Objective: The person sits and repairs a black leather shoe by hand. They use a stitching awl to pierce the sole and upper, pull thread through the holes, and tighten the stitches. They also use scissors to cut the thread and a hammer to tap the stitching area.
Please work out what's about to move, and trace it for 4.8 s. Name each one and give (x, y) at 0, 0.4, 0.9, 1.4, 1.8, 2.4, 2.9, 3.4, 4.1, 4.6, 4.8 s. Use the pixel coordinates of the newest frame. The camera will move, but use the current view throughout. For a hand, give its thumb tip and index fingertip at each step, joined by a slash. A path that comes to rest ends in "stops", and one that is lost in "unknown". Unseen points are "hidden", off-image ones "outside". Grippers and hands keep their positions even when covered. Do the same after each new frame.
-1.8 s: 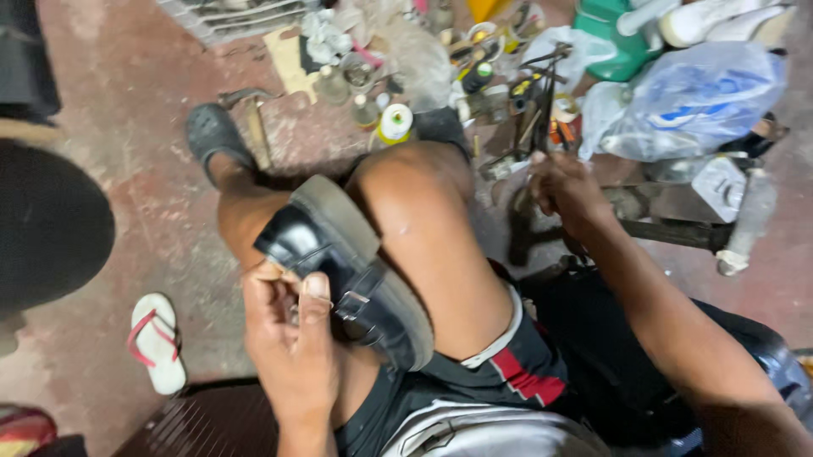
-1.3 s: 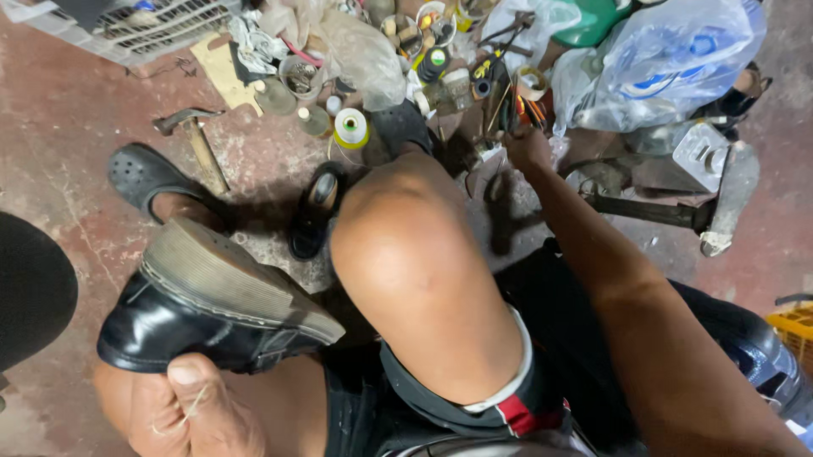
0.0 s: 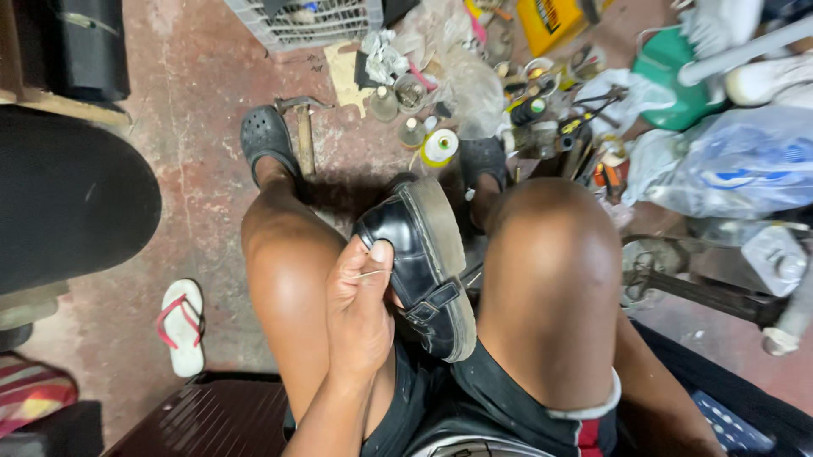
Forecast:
black leather buckle shoe: (426, 264) (435, 351) (411, 364) (417, 357) (413, 357) (415, 354) (415, 353) (413, 353) (417, 353) (412, 353) (419, 353)
stitching awl: (473, 274) (617, 290) (495, 382) (492, 365) (503, 331) (497, 356) (480, 350) (560, 321) (475, 345) (495, 312) (564, 354)
pale stitching thread: (370, 273) (386, 334) (373, 363) (380, 359) (377, 354) (380, 351) (384, 353) (379, 351) (384, 358) (381, 358) (388, 359)
left hand: (381, 247)/(406, 228) (398, 316)/(424, 300) (382, 340)/(403, 326) (388, 337)/(408, 321) (383, 331)/(405, 320) (383, 328)/(405, 316) (386, 331)/(407, 313) (385, 329)/(405, 320) (386, 333)/(411, 320) (384, 331)/(407, 319) (391, 332)/(409, 317)
right hand: (541, 191)/(536, 201) (608, 273)/(598, 263) (477, 371)/(462, 351) (482, 367)/(460, 341) (464, 341)/(476, 338) (477, 346)/(465, 328) (466, 350)/(463, 334) (478, 323)/(498, 337) (459, 347)/(453, 329) (462, 317)/(478, 322) (563, 343)/(540, 350)

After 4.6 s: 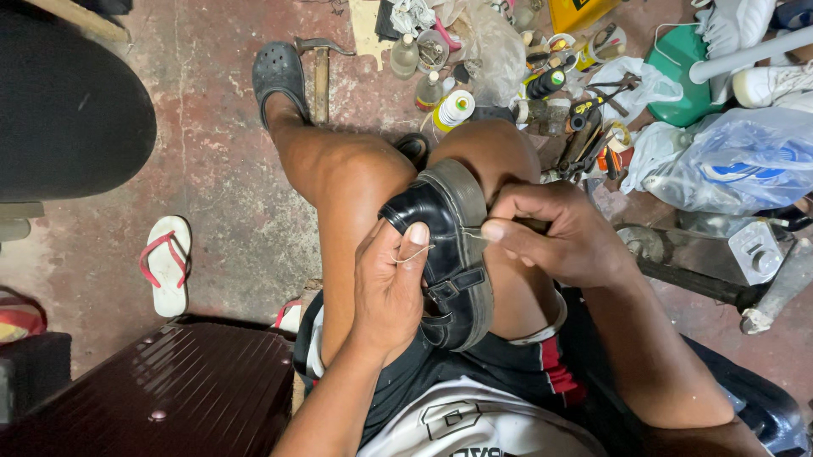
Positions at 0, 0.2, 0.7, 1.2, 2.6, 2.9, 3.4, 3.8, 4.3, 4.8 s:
black leather buckle shoe: (446, 251) (452, 252) (454, 255) (451, 253) (465, 223) (463, 225) (462, 227) (465, 229) stops
stitching awl: (523, 228) (610, 238) (526, 240) (522, 227) (547, 257) (541, 256) (682, 230) (550, 252) (541, 256) (644, 253)
pale stitching thread: (414, 254) (421, 256) (422, 254) (420, 254) (440, 252) (439, 253) (434, 250) (434, 258) stops
left hand: (423, 224)/(442, 223) (430, 225)/(443, 222) (429, 230)/(445, 224) (427, 227)/(443, 221) (453, 236)/(465, 220) (450, 237)/(461, 224) (448, 234)/(463, 222) (448, 238)/(460, 229) (451, 239)/(458, 230) (456, 239)/(462, 232)
right hand: (490, 231)/(504, 239) (612, 225)/(584, 238) (498, 232)/(494, 213) (492, 230)/(500, 219) (522, 247)/(518, 228) (516, 248)/(520, 237) (606, 227)/(609, 227) (519, 241)/(515, 218) (521, 244)/(525, 230) (632, 266)/(618, 260)

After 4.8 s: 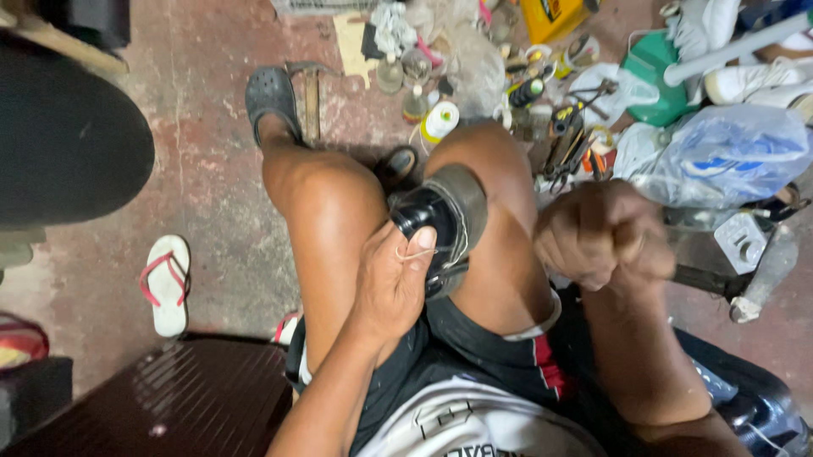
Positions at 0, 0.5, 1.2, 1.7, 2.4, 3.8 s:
large metal scissors: (568, 155) (568, 155) (568, 155) (568, 155) (568, 155) (587, 111)
stitching awl: (597, 235) (529, 241) (523, 234) (533, 227) (532, 209) hidden
pale stitching thread: (415, 255) (420, 267) (423, 272) (428, 268) (460, 220) (409, 256)
left hand: (431, 234)/(439, 230) (430, 244)/(440, 233) (439, 248)/(447, 237) (438, 239)/(450, 231) (444, 251)/(428, 213) (414, 224)/(404, 214)
right hand: (587, 247)/(576, 243) (499, 241)/(501, 226) (488, 235)/(498, 247) (527, 233)/(524, 243) (531, 185)/(528, 184) (598, 150)/(573, 170)

